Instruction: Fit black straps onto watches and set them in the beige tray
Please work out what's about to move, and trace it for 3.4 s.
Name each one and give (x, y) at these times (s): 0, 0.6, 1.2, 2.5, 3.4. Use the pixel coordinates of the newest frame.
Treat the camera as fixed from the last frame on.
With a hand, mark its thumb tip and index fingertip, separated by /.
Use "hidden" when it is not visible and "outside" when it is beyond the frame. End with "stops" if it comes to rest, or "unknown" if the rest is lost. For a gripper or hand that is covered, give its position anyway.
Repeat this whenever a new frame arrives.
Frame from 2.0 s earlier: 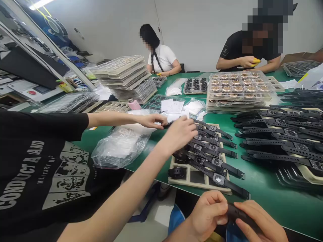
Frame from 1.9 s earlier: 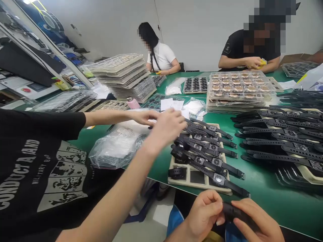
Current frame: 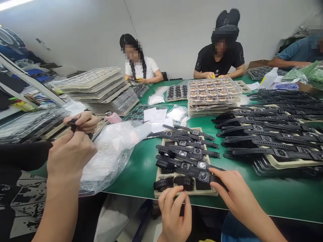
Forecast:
black smartwatch with strap: (204, 176) (230, 198) (230, 202) (222, 205) (225, 200)
left hand: (181, 196)/(188, 195) (224, 191)/(226, 180) (237, 205)/(227, 188) (215, 184)/(218, 181) (231, 207)/(227, 189)
right hand: (214, 183)/(209, 174) (238, 207)/(228, 207) (239, 213)/(230, 181) (238, 189)/(229, 186) (232, 192)/(230, 206)

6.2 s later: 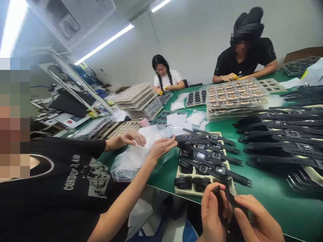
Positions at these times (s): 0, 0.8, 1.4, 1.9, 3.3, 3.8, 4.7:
black smartwatch with strap: (225, 205) (230, 199) (235, 203) (230, 199) (250, 212) (243, 216) (246, 216)
left hand: (212, 193)/(224, 189) (235, 204)/(231, 189) (242, 209)/(242, 197) (236, 204)/(236, 195) (255, 221)/(255, 213) (243, 199)/(248, 214) (241, 202)/(247, 214)
right hand: (235, 211)/(231, 204) (237, 204)/(232, 198) (243, 210)/(238, 201) (238, 210)/(234, 204) (264, 187)/(262, 199) (244, 187)/(243, 197) (246, 183)/(246, 193)

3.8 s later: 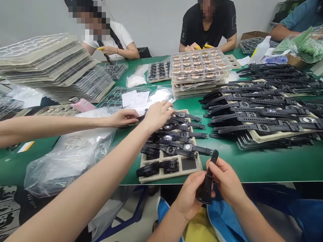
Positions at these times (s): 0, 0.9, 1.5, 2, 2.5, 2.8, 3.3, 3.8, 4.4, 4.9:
black smartwatch with strap: (207, 188) (209, 188) (211, 182) (212, 182) (211, 179) (210, 181) (203, 181) (201, 180) (203, 177) (203, 182)
left hand: (207, 173)/(210, 183) (205, 176)/(210, 183) (212, 185)/(207, 184) (209, 186)/(214, 178) (208, 187)/(216, 178) (207, 187)/(213, 183) (211, 189)/(203, 170) (211, 189)/(203, 173) (203, 183)/(201, 174) (207, 188)/(207, 178)
right hand: (208, 163)/(207, 170) (209, 159)/(209, 166) (206, 172)/(207, 171) (215, 167)/(209, 171) (215, 167)/(209, 171) (214, 174)/(207, 174) (203, 173)/(210, 182) (202, 175)/(195, 171) (210, 175)/(203, 167) (210, 178)/(202, 174)

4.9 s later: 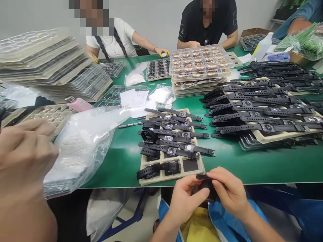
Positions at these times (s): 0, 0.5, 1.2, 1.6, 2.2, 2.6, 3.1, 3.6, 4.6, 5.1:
black smartwatch with strap: (206, 185) (207, 184) (208, 185) (208, 185) (208, 185) (207, 187) (207, 187) (204, 185) (216, 200) (209, 198)
left hand: (210, 191)/(209, 180) (210, 186)/(206, 178) (210, 188)/(205, 178) (209, 188)/(204, 178) (209, 189)/(204, 179) (215, 192)/(207, 182) (211, 191)/(207, 180) (213, 191)/(206, 180) (188, 165)/(186, 169) (192, 182)/(189, 180)
right hand: (213, 181)/(205, 177) (213, 180)/(206, 177) (215, 181)/(213, 181) (215, 181)/(214, 183) (215, 185)/(213, 183) (212, 185)/(210, 184) (213, 187)/(206, 182) (211, 186)/(205, 182) (210, 192)/(210, 195) (206, 192)/(204, 194)

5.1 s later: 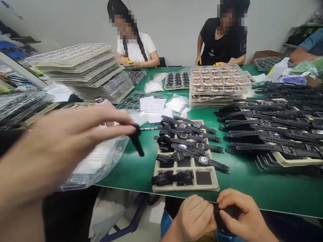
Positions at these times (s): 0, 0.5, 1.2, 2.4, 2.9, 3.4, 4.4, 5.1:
black smartwatch with strap: (226, 216) (202, 178) (207, 176) stops
black smartwatch with strap: (203, 160) (203, 160) (203, 160) (238, 156) (230, 199) (252, 231) (269, 197) (252, 204)
left hand: (210, 195)/(205, 193) (196, 206)/(203, 214) (201, 205)/(207, 213) (202, 207)/(209, 219) (226, 196)/(224, 187) (240, 210)/(254, 224) unknown
right hand: (223, 208)/(222, 211) (205, 179)/(197, 180) (209, 162)/(206, 156) (242, 160)/(239, 150) (256, 224)/(248, 224) (252, 209)/(240, 216) (282, 194)/(255, 196) unknown

